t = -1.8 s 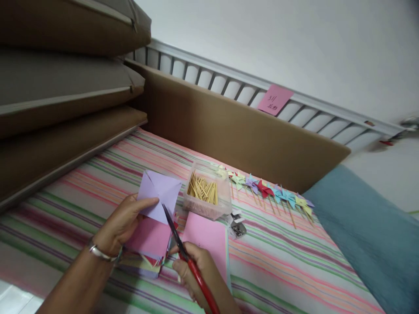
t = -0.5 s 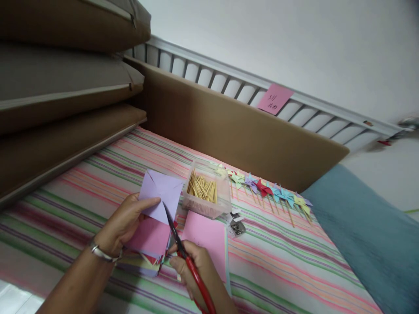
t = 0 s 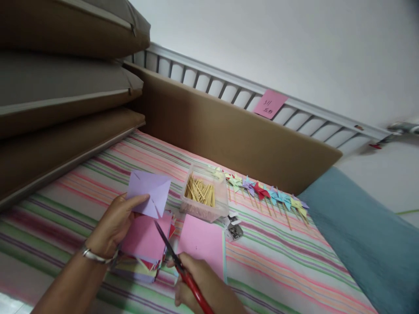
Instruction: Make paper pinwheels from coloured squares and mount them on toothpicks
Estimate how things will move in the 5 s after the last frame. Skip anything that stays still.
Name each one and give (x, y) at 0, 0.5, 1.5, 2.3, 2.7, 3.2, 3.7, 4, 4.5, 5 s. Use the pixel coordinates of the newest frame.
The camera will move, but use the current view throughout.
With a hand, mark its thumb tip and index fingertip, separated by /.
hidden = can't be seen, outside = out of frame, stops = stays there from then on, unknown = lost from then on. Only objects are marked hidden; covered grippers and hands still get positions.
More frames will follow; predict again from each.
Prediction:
lilac paper square: (149, 193) (186, 234) (166, 200) (157, 202) (159, 203) (159, 203) (160, 204) (159, 204) (159, 204) (157, 201)
red-handled scissors: (179, 266) (234, 238) (206, 246) (193, 261) (192, 259) (189, 260) (188, 259) (188, 259) (187, 259) (204, 286)
left hand: (153, 196)/(154, 193) (186, 235)/(189, 233) (172, 207)/(172, 200) (159, 210)/(162, 208) (162, 211)/(167, 204) (162, 210)/(166, 204) (163, 210)/(167, 204) (163, 210)/(166, 205) stops
right hand: (181, 289)/(171, 277) (213, 235)/(212, 225) (190, 250)/(188, 230) (180, 273)/(176, 262) (177, 272)/(174, 260) (174, 271)/(173, 260) (173, 269)/(172, 260) (172, 269)/(173, 261) (173, 269)/(173, 262) (196, 302)/(196, 293)

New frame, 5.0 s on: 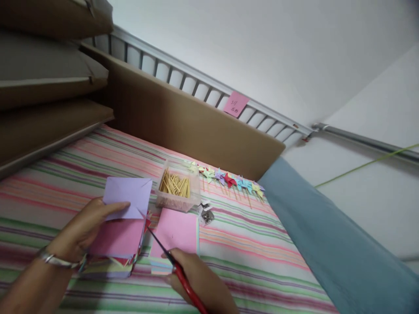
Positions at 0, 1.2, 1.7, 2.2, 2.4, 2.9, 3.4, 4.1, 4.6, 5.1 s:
lilac paper square: (128, 197) (153, 196) (158, 197) (163, 197) (174, 198) (169, 198) (155, 201) (147, 197) (148, 198) (150, 201)
red-handled scissors: (174, 263) (233, 250) stops
left hand: (134, 204)/(136, 201) (159, 202)/(160, 197) (164, 203)/(164, 201) (163, 205)/(164, 203) (165, 205)/(165, 201) (156, 198)/(157, 192) (161, 204)/(159, 208) (151, 200)/(151, 194) (152, 201)/(152, 197) (154, 203)/(153, 200)
right hand: (170, 281)/(170, 274) (165, 211)/(166, 207) (172, 208)/(171, 213) (178, 204)/(175, 208) (189, 206)/(186, 200) (182, 215)/(169, 208) (152, 232)/(136, 232) (160, 223)/(150, 215) (157, 225)/(147, 218) (154, 223)/(149, 220)

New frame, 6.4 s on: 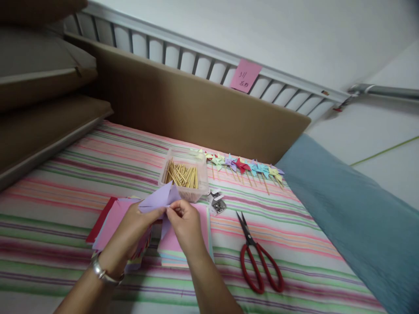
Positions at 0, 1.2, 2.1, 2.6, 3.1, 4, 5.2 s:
lilac paper square: (164, 203) (171, 215) (159, 205) (140, 198) (158, 204) (160, 206) (165, 218)
right hand: (168, 208)/(168, 212) (173, 214)/(175, 193) (174, 204)/(181, 187) (161, 217)/(152, 214) (162, 213)/(161, 214) (166, 211)/(165, 213) (169, 217)/(172, 198)

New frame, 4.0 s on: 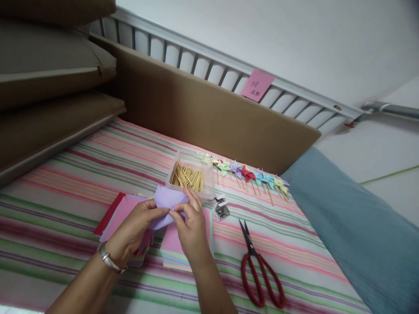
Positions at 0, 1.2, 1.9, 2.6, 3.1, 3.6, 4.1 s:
lilac paper square: (168, 206) (172, 218) (181, 217) (180, 208) (157, 198) (158, 200) (166, 205)
left hand: (173, 209)/(173, 207) (172, 218)/(175, 219) (176, 213)/(179, 209) (182, 207)/(182, 204) (159, 197)/(159, 197) (159, 199)/(159, 198) (169, 204)/(167, 203)
right hand: (173, 211)/(172, 213) (176, 217)/(180, 199) (183, 217)/(185, 194) (184, 206)/(192, 189) (181, 211)/(171, 204) (173, 217)/(167, 214) (173, 214)/(170, 215)

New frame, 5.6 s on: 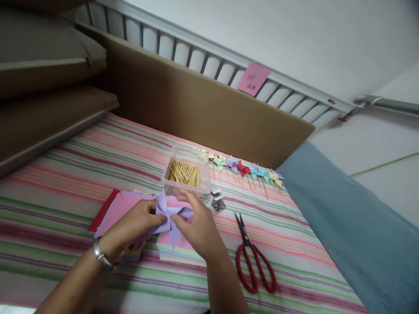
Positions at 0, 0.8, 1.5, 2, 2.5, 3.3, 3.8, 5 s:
lilac paper square: (170, 216) (176, 209) (163, 200) (147, 194) (149, 195) (153, 200) (161, 204) (165, 201)
left hand: (171, 219)/(174, 218) (175, 207)/(176, 200) (165, 198)/(166, 197) (150, 192)/(151, 192) (151, 194)/(152, 192) (156, 200)/(157, 197) (165, 204)/(167, 199) (166, 201)/(166, 201)
right hand: (176, 215)/(178, 190) (179, 206)/(186, 186) (178, 202)/(181, 188) (167, 211)/(160, 205) (170, 211)/(162, 204) (164, 214)/(160, 214) (169, 209)/(166, 211) (178, 202)/(176, 199)

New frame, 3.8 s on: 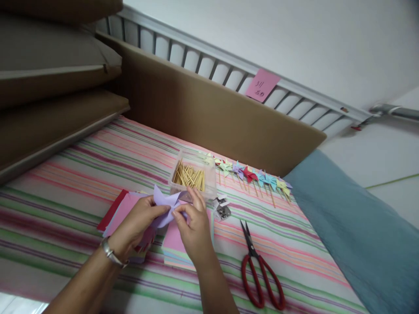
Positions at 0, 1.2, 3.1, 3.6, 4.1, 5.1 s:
lilac paper square: (169, 207) (173, 204) hidden hidden (171, 196) (168, 197)
small metal pin: hidden hidden hidden hidden (216, 201) (198, 201)
right hand: (177, 212)/(174, 215) (186, 206)/(184, 203) (219, 206)/(222, 204) (220, 207)/(223, 207) (215, 201)/(214, 205) (199, 201)/(198, 202)

